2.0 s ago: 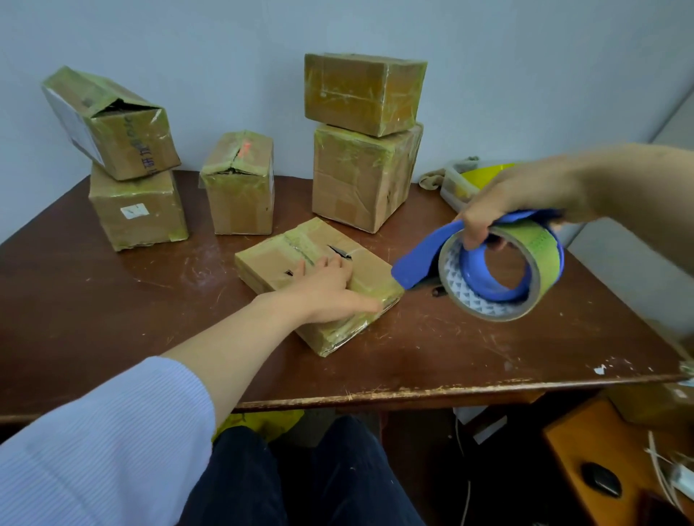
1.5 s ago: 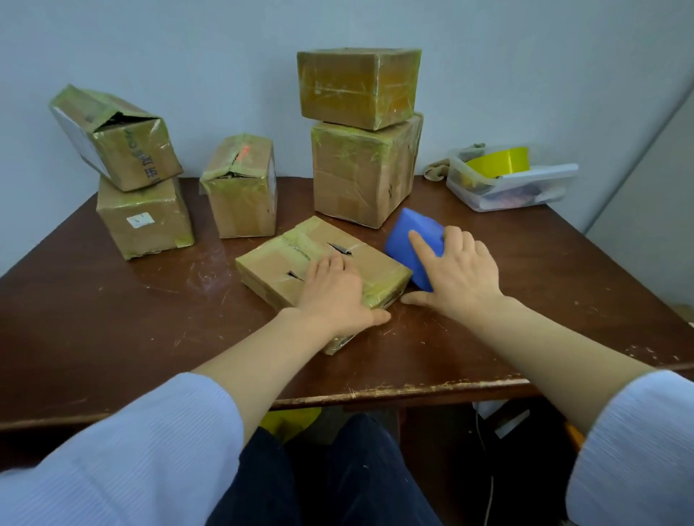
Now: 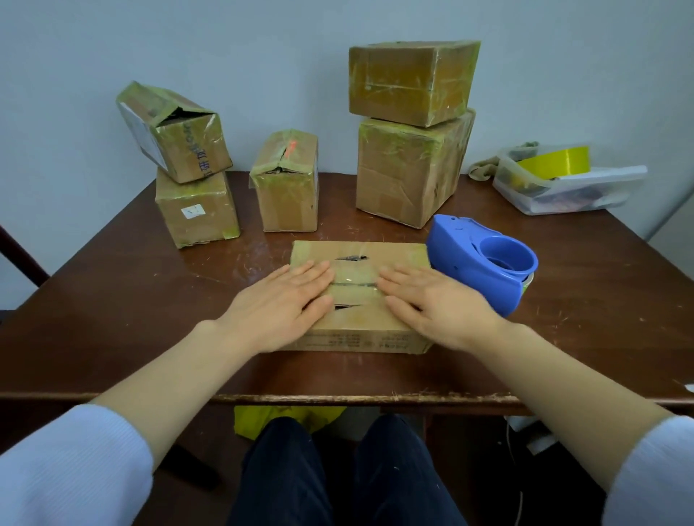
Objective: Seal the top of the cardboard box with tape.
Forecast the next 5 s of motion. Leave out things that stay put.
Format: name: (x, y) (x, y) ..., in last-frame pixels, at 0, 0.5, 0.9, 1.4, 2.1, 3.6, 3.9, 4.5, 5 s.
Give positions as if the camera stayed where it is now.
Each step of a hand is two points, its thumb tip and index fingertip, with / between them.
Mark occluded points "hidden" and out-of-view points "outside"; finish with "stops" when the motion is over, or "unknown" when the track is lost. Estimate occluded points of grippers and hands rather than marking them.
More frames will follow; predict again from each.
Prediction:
flat cardboard box with two slits: (358, 293) (357, 289) (353, 284) (356, 284) (355, 284) (354, 284) (347, 290) (351, 306) (351, 306)
blue tape dispenser with tape roll: (483, 262) (483, 262) (483, 262) (483, 262) (483, 262) (477, 260) (472, 262) (518, 244) (518, 278)
left hand: (337, 293)/(337, 259) (331, 290)/(288, 254) (345, 283)/(333, 242) (311, 278)/(287, 262) (325, 277)/(304, 287) (407, 322)/(394, 258) (414, 314)/(397, 256) (427, 179)/(439, 229) (416, 227)/(426, 226)
right hand: (384, 297)/(370, 274) (401, 277)/(411, 264) (370, 280)/(369, 262) (395, 270)/(410, 259) (398, 263)/(411, 272) (455, 283)/(495, 277) (457, 282)/(499, 278) (545, 237)/(520, 238) (584, 279)/(497, 271)

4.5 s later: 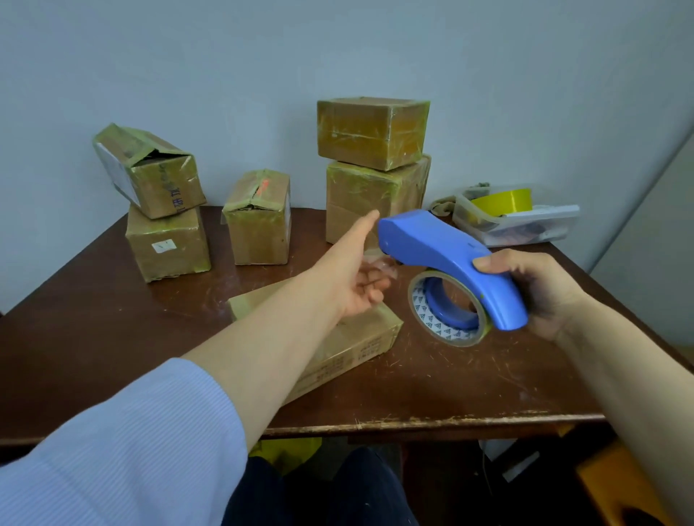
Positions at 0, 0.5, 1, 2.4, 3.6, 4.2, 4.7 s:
flat cardboard box with two slits: (323, 338) (323, 338) (323, 338) (323, 338) (323, 338) (304, 330) (310, 330)
blue tape dispenser with tape roll: (453, 277) (448, 306) (440, 299) (462, 316) (452, 330) (439, 338) (468, 356)
left hand: (383, 218)/(396, 262) (376, 260)/(385, 259) (374, 249)/(380, 252) (347, 241)/(347, 238) (345, 246)/(347, 245) (371, 345)/(367, 268) (374, 345)/(368, 268)
right hand: (479, 270)/(459, 271) (501, 307)/(440, 300) (487, 309)/(427, 302) (460, 341)/(453, 342) (454, 343)/(436, 334) (432, 383)/(414, 290) (456, 380)/(419, 307)

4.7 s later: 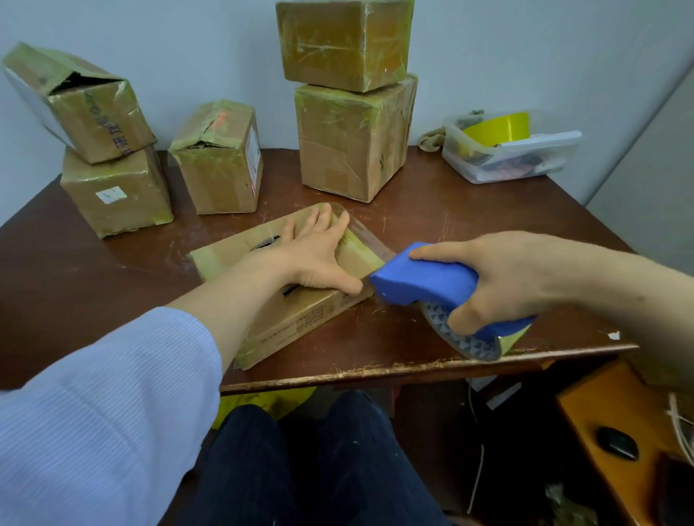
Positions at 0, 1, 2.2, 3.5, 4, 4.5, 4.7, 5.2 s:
flat cardboard box with two slits: (286, 280) (290, 282) (289, 281) (301, 287) (273, 202) (241, 220) (243, 221) (250, 227)
blue tape dispenser with tape roll: (453, 297) (476, 326) (480, 252) (413, 220) stops
left hand: (356, 292)/(347, 210) (391, 279)/(345, 211) (382, 276)/(347, 214) (341, 223)/(310, 210) (244, 115)/(197, 79) (158, 161)/(131, 138) (142, 143)/(141, 155) (201, 141)/(171, 141)
right hand: (440, 324)/(401, 248) (467, 364)/(419, 269) (485, 257)/(449, 263) (372, 251)/(378, 269) (335, 134)/(353, 132) (273, 135)/(289, 139) (283, 126)/(295, 151) (233, 139)/(286, 124)

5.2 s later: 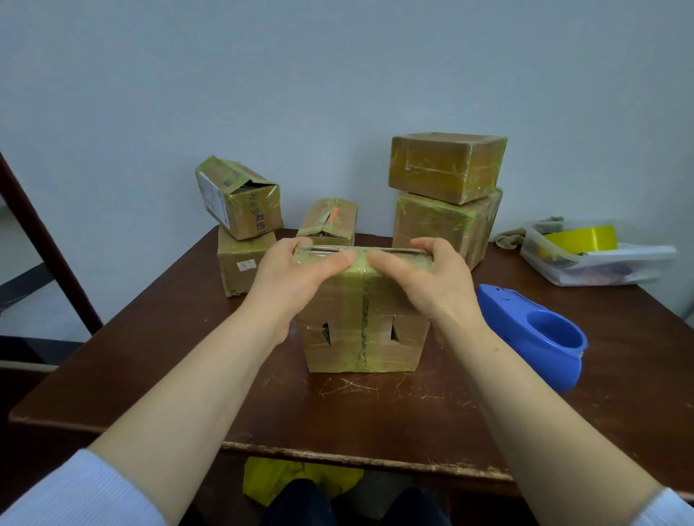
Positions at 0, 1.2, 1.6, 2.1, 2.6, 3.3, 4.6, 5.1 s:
flat cardboard box with two slits: (364, 310) (363, 313) (365, 309) (364, 307) (366, 308) (371, 309) (382, 376) (375, 362)
left hand: (356, 247)/(321, 239) (357, 283)/(361, 255) (329, 286)/(336, 263) (330, 287)/(339, 262) (322, 268)/(319, 250) (323, 243)/(322, 236) (329, 310)/(332, 293) (344, 331)/(340, 318)
right hand: (377, 247)/(410, 234) (362, 272)/(362, 270) (414, 292)/(412, 275) (401, 290)/(395, 267) (412, 268)/(409, 257) (397, 239)/(404, 216) (390, 394)/(371, 360) (441, 339)/(434, 335)

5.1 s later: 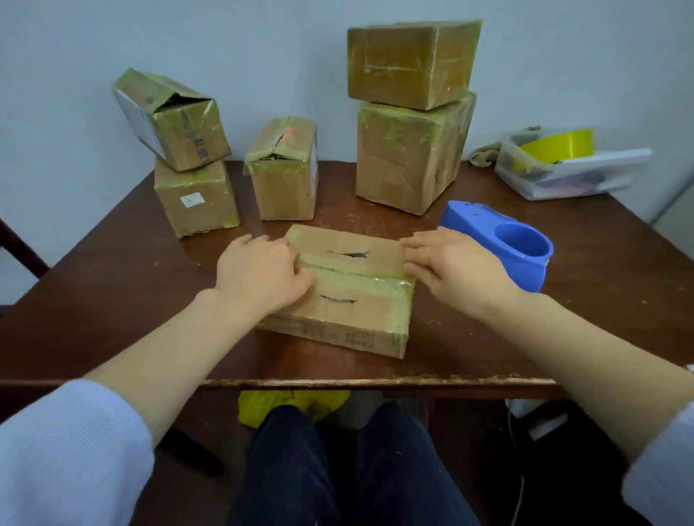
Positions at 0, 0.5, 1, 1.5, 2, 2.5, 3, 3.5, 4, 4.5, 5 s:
flat cardboard box with two slits: (338, 287) (333, 282) (334, 295) (346, 306) (346, 306) (346, 306) (346, 306) (346, 306) (345, 303) (347, 299) (334, 302)
blue tape dispenser with tape roll: (501, 242) (501, 242) (487, 242) (515, 205) (517, 238) (510, 251) (525, 268) (495, 265) (481, 269) (477, 279) (516, 331)
left hand: (302, 259)/(299, 247) (356, 280)/(340, 246) (424, 307)/(382, 235) (410, 196)/(429, 221) (443, 193)/(441, 211) (424, 226)/(423, 222) (387, 187)/(385, 195) (381, 200)/(376, 210) (382, 215)/(373, 222) (374, 239)/(389, 213) (406, 322)/(392, 231)
right hand: (403, 257)/(398, 255) (393, 282)/(409, 249) (467, 259)/(508, 254) (528, 186)/(506, 203) (575, 229)/(518, 239) (529, 240)/(503, 266) (540, 283)/(514, 293) (495, 271)/(481, 292) (481, 274)/(467, 296) (470, 272)/(460, 303) (495, 338)/(503, 351)

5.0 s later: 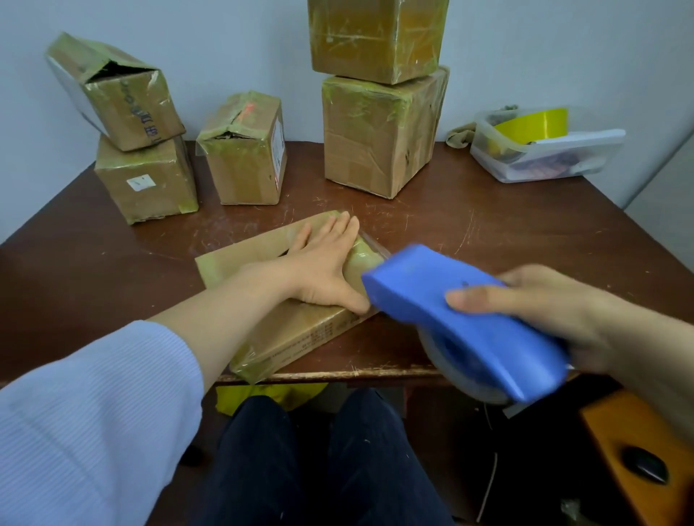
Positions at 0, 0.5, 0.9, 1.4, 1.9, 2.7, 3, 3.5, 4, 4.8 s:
flat cardboard box with two slits: (291, 293) (296, 295) (292, 289) (287, 289) (289, 280) (308, 293) (304, 299) (308, 298) (269, 173) (257, 178)
blue tape dispenser with tape roll: (466, 323) (510, 359) (459, 316) (448, 301) (498, 246) (457, 207) stops
left hand: (368, 311)/(356, 216) (378, 305)/(375, 223) (410, 270)/(370, 216) (412, 278)/(362, 221) (396, 291)/(364, 216) (373, 237)/(318, 217) (333, 223)/(278, 232) (283, 212)/(279, 237) (232, 143)/(199, 105) (215, 127)/(192, 114)
right hand: (443, 332)/(458, 343) (468, 334)/(490, 361) (426, 288)/(452, 316) (412, 279)/(431, 290) (462, 231)/(497, 237) (388, 265)/(387, 296) (354, 219)/(380, 249) (394, 227)/(389, 249) (349, 142)/(362, 114) (330, 137)/(351, 133)

